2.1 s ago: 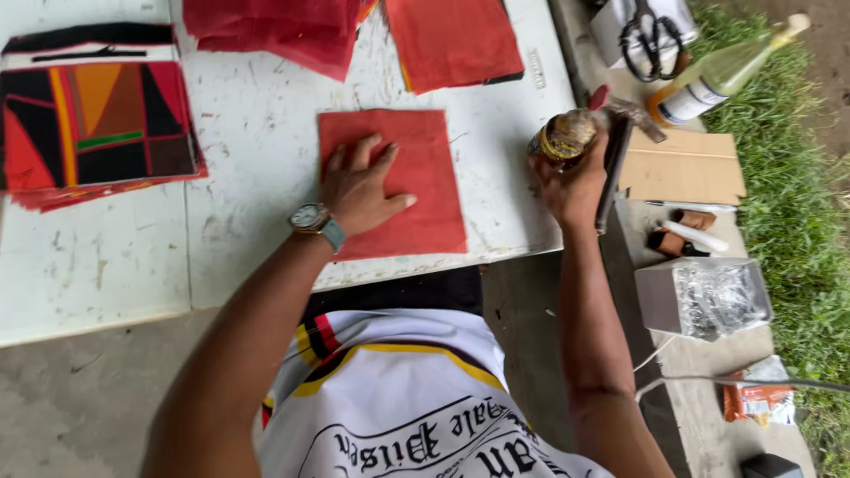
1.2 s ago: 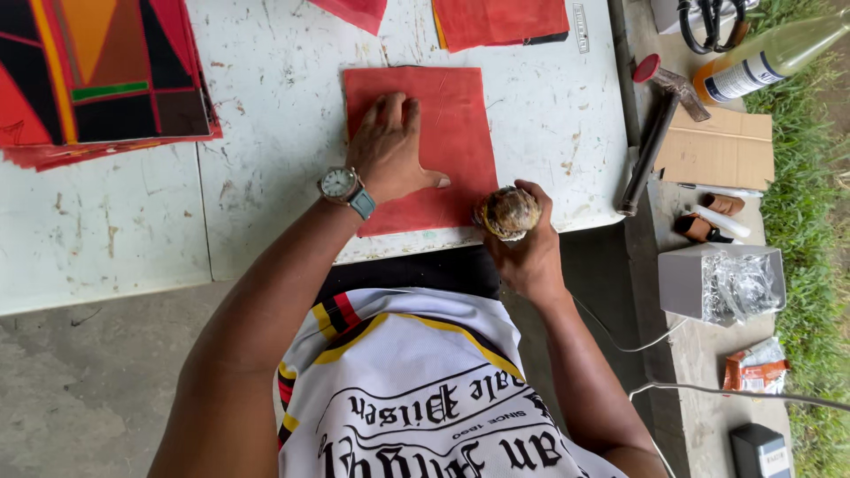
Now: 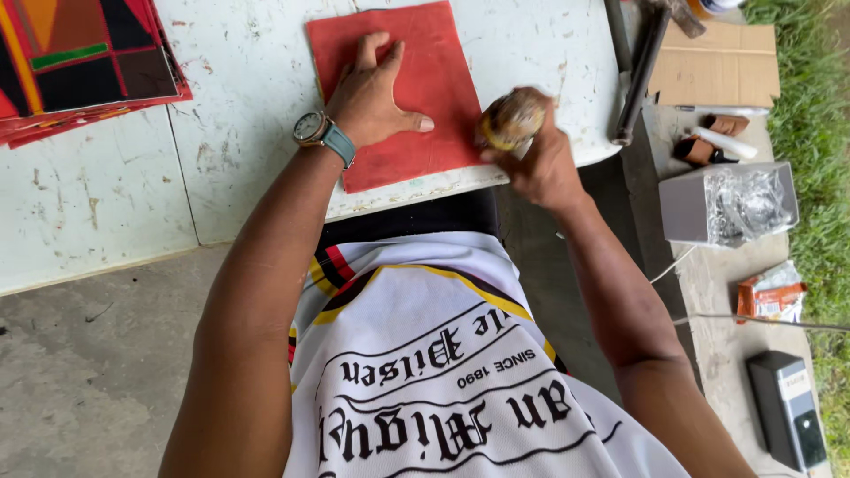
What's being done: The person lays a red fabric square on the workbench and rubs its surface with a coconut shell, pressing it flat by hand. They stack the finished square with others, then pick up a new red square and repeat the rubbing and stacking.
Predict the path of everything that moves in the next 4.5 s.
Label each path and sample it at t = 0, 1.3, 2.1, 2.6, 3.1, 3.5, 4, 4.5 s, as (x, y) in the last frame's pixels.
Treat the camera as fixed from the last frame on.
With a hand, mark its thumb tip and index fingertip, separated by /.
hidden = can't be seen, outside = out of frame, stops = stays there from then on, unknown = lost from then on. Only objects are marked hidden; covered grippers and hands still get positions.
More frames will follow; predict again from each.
yellow glue bottle with crusted top: (510, 121) (472, 96) (446, 9) (434, 3) (446, 24) (469, 41) (496, 161) (485, 134)
patchwork panel with red backing: (397, 96) (389, 115) (404, 133) (409, 141) (407, 140) (407, 130) (397, 123) (388, 122)
left hand: (430, 128)/(397, 41) (427, 167)/(403, 93) (430, 178)/(408, 105) (436, 182)/(412, 109) (434, 181)/(409, 108) (434, 178)/(409, 103) (432, 172)/(409, 99) (427, 162)/(392, 87)
right hand: (485, 152)/(520, 91) (467, 119)/(514, 61) (430, 50)/outside (423, 53)/outside (437, 59)/outside (453, 78)/(481, 21) (489, 189)/(509, 132) (470, 165)/(497, 105)

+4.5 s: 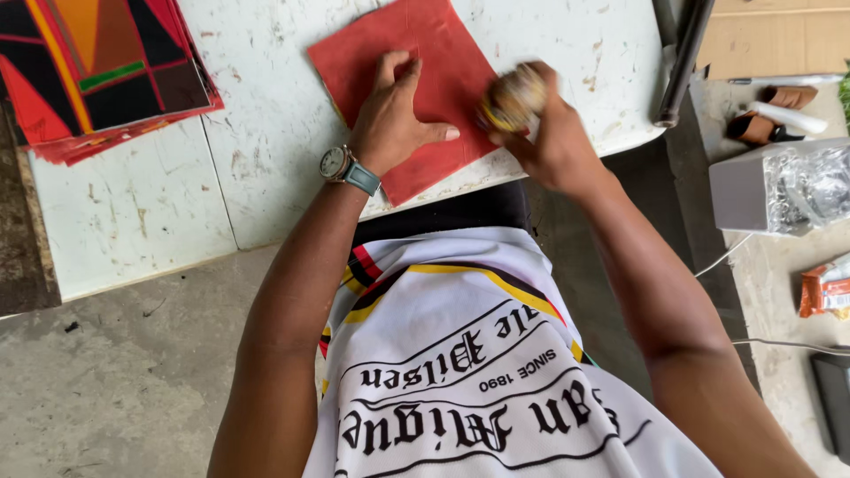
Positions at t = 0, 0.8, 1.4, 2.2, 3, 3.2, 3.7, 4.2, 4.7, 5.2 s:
yellow glue bottle with crusted top: (511, 102) outside outside (494, 16) outside (508, 69) (445, 4) (497, 101) (493, 97) outside
patchwork panel with red backing: (409, 96) (435, 117) (433, 122) (428, 112) (413, 120) (400, 123) (398, 118) (395, 114) (393, 115) (393, 108)
left hand: (451, 136)/(412, 58) (464, 163)/(436, 86) (461, 166)/(433, 71) (461, 157)/(423, 56) (405, 157)/(436, 105) (428, 130)/(410, 69) (431, 137)/(437, 81) (429, 131)/(396, 16) (433, 127)/(411, 34) (434, 133)/(414, 55)
right hand: (496, 137)/(525, 69) outside (452, 19)/outside (483, 53)/outside (467, 37)/outside (486, 105)/(523, 33) (434, 26)/outside (480, 131)/(515, 65) (473, 129)/(508, 63) (460, 21)/outside

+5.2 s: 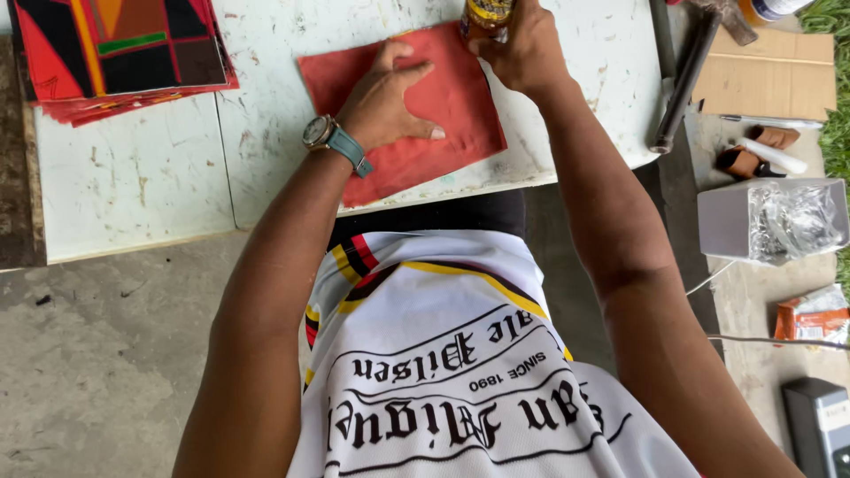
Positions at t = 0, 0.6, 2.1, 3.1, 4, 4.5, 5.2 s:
yellow glue bottle with crusted top: (487, 15) (592, 85) (470, 4) (510, 107) (495, 58) (522, 127) (503, 50)
left hand: (439, 140)/(428, 64) (440, 148)/(446, 77) (458, 159)/(419, 70) (452, 165)/(417, 66) (454, 152)/(409, 53) (433, 181)/(423, 77) (405, 180)/(426, 89)
right hand: (475, 37)/outside (554, 108)/(618, 64) (452, 35)/outside (493, 136)/(539, 82) (483, 84)/(510, 34) (506, 163)/(532, 95) (481, 79)/(530, 13)

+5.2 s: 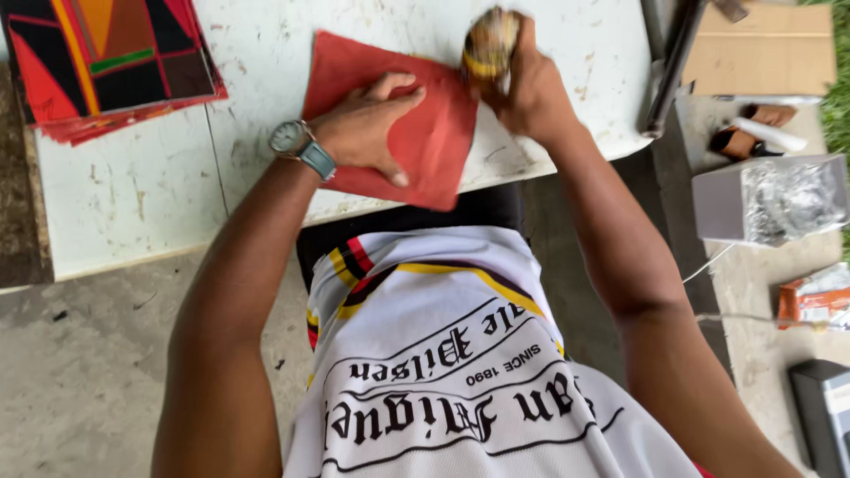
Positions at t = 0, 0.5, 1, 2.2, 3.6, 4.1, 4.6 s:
yellow glue bottle with crusted top: (489, 48) (491, 119) (430, 2) (467, 50) (556, 106) (511, 61) (467, 18)
patchwork panel with red backing: (389, 121) (414, 119) (421, 128) (418, 114) stops
left hand: (400, 182)/(415, 91) (452, 163)/(427, 88) (457, 169)/(422, 92) (454, 160)/(410, 80) (456, 159)/(413, 82) (440, 170)/(428, 80) (437, 169)/(417, 76)
right hand: (469, 78)/(513, 9) (475, 148)/(510, 65) (421, 34)/outside (462, 82)/(491, 4) (536, 136)/(582, 72) unknown

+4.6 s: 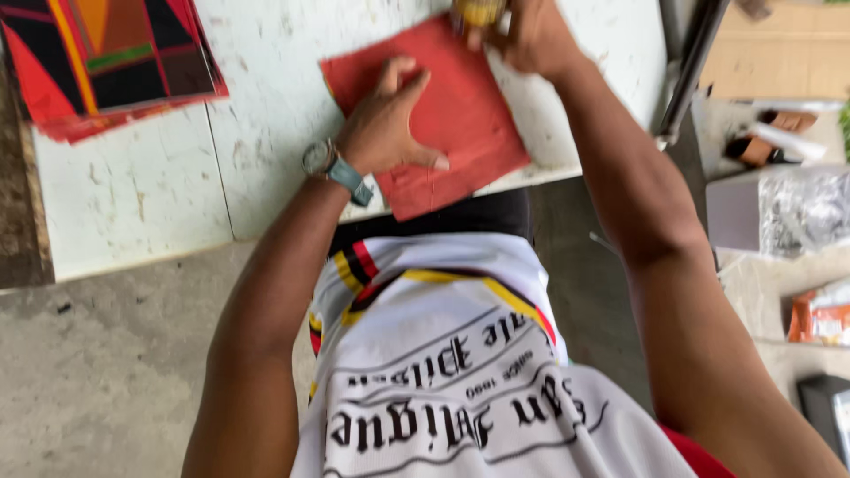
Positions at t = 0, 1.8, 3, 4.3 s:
yellow glue bottle with crusted top: (477, 13) (476, 20) (528, 88) outside
left hand: (443, 168)/(424, 72) (442, 166)/(426, 72) (453, 172)/(401, 84) (457, 174)/(406, 92)
right hand: (465, 40)/outside (458, 42)/outside (510, 109)/(555, 45) (450, 29)/outside

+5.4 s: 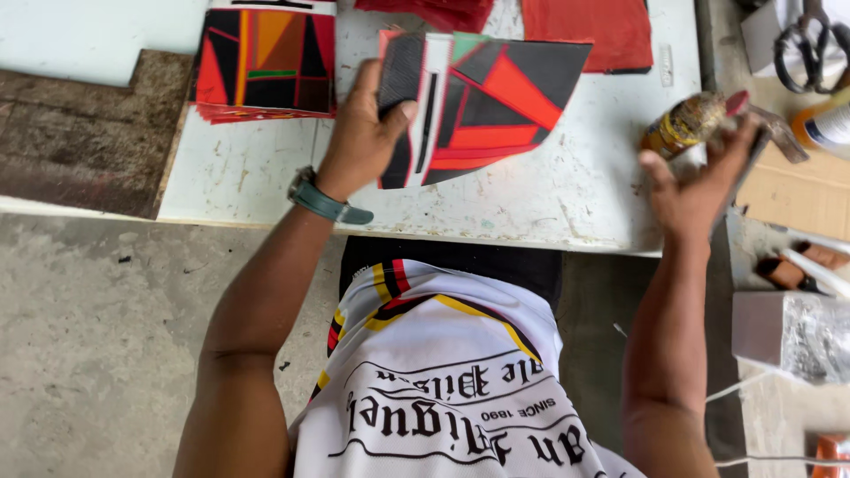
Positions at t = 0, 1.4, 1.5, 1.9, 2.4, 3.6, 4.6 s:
patchwork panel with red backing: (475, 109) (258, 46) (257, 46) (271, 65) stops
red fabric square: (587, 33) (587, 33) (587, 33) (587, 33) (587, 33) (496, 143) (441, 194)
black multicolored patchwork panel: hidden (594, 23) (594, 23) (594, 23) (594, 23) (495, 156) (486, 153)
left hand: (421, 102)/(409, 65) (355, 126)/(351, 83) (352, 118)/(349, 79) (478, 131)/(477, 106) (556, 83)/(551, 65) (467, 226)/(472, 221) (398, 228)/(401, 211)
right hand: (641, 162)/(754, 121) (405, 138)/(417, 87) (419, 148)/(427, 100) (519, 183)/(531, 147) (508, 194)/(517, 166) (511, 249)/(536, 212) (500, 228)/(568, 160)

